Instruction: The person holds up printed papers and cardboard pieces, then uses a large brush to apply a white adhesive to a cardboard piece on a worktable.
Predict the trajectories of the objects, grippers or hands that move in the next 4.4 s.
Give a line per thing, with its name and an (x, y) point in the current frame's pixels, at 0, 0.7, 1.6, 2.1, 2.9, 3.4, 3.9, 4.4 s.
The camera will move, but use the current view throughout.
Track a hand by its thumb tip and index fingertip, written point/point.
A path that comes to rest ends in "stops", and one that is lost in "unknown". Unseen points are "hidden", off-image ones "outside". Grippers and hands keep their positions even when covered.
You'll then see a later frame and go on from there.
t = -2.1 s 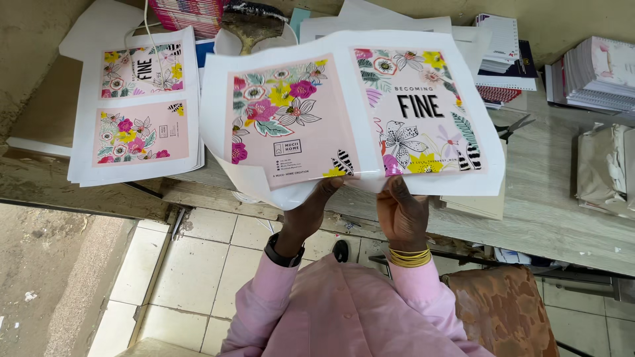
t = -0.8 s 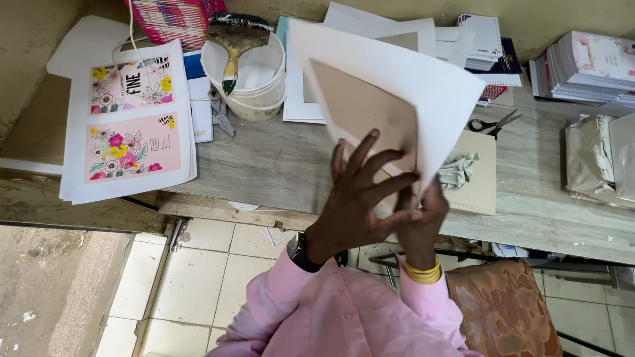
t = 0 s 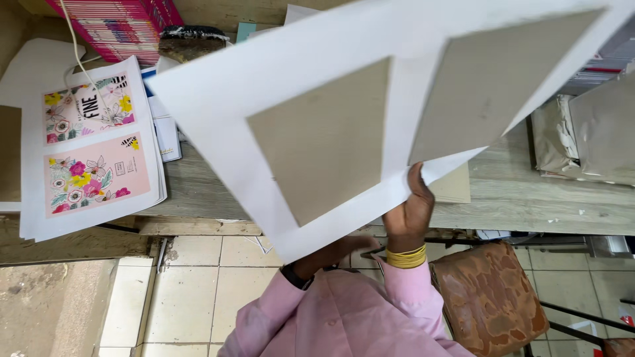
floral printed cover sheet with cardboard backing: (399, 114) (365, 92) (368, 92) (369, 96) (367, 98) (366, 99) stops
left hand: (364, 244)/(362, 197) (308, 204)/(299, 191) (308, 203)/(296, 188) (309, 203)/(299, 189) (309, 206)/(297, 192) (311, 202)/(298, 188) stops
right hand: (419, 169)/(404, 154) (386, 182)/(381, 167) (395, 181)/(396, 168) stops

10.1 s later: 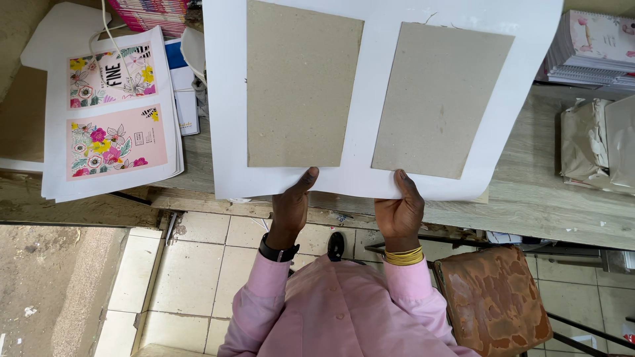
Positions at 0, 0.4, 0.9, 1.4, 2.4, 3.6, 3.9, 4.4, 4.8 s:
floral printed cover sheet with cardboard backing: (370, 94) (369, 91) (367, 89) (398, 87) (343, 115) (335, 106) (347, 103) (346, 104) (341, 106)
left hand: (313, 182)/(304, 170) (306, 190)/(296, 175) (312, 181)/(299, 165) (352, 193)/(369, 223) (285, 166)/(290, 143) (251, 163)/(264, 138) (269, 166)/(273, 147) (275, 178)/(267, 157) (275, 180)/(266, 161)
right hand: (403, 181)/(401, 172) (402, 178)/(401, 171) (401, 177)/(401, 169) (423, 177)/(432, 164) (331, 224)/(323, 211) (374, 198)/(352, 180) (381, 192)/(385, 168) (380, 195)/(385, 175) (379, 198)/(398, 173)

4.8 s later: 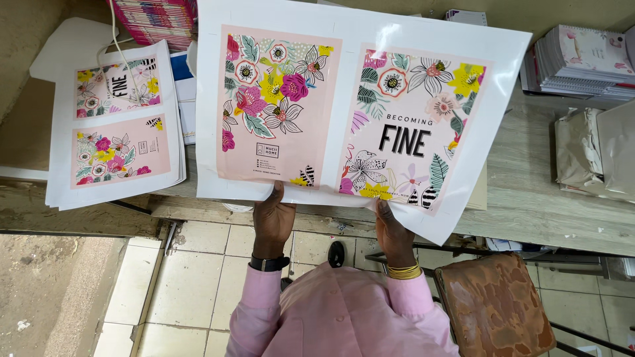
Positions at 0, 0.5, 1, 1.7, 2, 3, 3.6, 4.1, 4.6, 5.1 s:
floral printed cover sheet with cardboard backing: (341, 117) (334, 118) (346, 120) (348, 119) (349, 117) (345, 124) (345, 123) (332, 120) (322, 121) (321, 121)
left hand: (277, 188)/(268, 170) (278, 188)/(268, 170) (290, 192)/(277, 171) (290, 192)/(277, 171) (293, 192)/(278, 169) (295, 192)/(278, 170) (294, 189)/(278, 168) (280, 189)/(266, 170) (270, 189)/(262, 175) (267, 187)/(257, 173)
right hand: (379, 206)/(397, 181) (379, 207)/(398, 187) (392, 195)/(405, 179) (392, 196)/(400, 180) (396, 196)/(403, 179) (394, 199)/(405, 181) (394, 195)/(406, 176) (415, 193)/(408, 181) (427, 194)/(414, 177) (409, 193)/(404, 180)

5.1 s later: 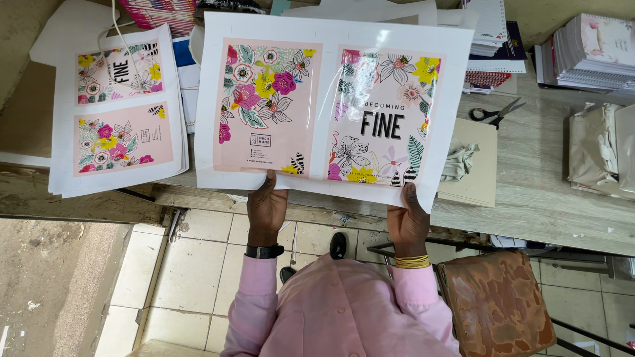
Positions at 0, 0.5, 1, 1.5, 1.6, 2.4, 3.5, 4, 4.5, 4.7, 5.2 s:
floral printed cover sheet with cardboard backing: (325, 111) (324, 109) (321, 110) (372, 117) (372, 119) (366, 118) (378, 117) (367, 124) (364, 127) (362, 128) (357, 132)
left hand: (269, 178)/(260, 163) (267, 174)/(259, 159) (274, 178)/(269, 165) (334, 186)/(308, 161) (333, 186)/(309, 162) (328, 181)/(308, 159) (330, 186)/(309, 161) (332, 185)/(311, 161) (331, 189)/(312, 165) (337, 191)/(315, 166) (344, 198)/(317, 173)
right hand: (415, 187)/(410, 174) (415, 191)/(419, 178) (416, 185)/(414, 173) (412, 187)/(413, 170) (411, 188)/(413, 172) (398, 195)/(423, 183) (403, 196)/(426, 184) (399, 196)/(439, 200) (403, 196)/(443, 194) (409, 195)/(438, 183) (402, 192)/(393, 184)

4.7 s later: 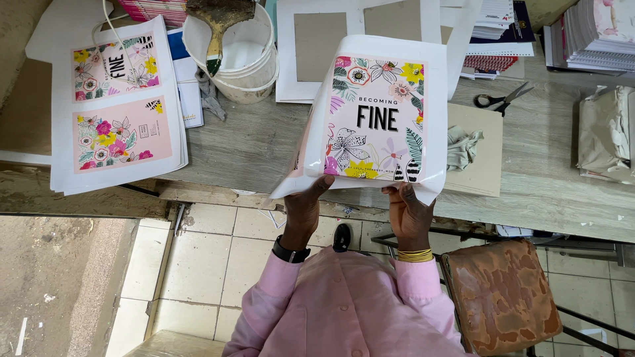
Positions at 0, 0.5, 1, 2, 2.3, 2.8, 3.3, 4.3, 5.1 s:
floral printed cover sheet with cardboard backing: (363, 119) (358, 124) (370, 119) (379, 119) (378, 118) (370, 120) (386, 115) (389, 113) (393, 116)
left hand: (338, 184)/(315, 159) (346, 191)/(318, 166) (351, 194)/(325, 166) (351, 203)/(327, 165) (352, 204)/(327, 164) (346, 200)/(316, 162) (336, 192)/(317, 165) (329, 180)/(325, 158) (310, 184)/(303, 159)
right hand: (412, 187)/(442, 174) (404, 184)/(395, 176) (394, 192)/(405, 166) (399, 204)/(412, 173) (399, 203)/(409, 174) (409, 198)/(407, 176) (401, 194)/(402, 188) (402, 194)/(392, 174) (456, 199)/(455, 164)

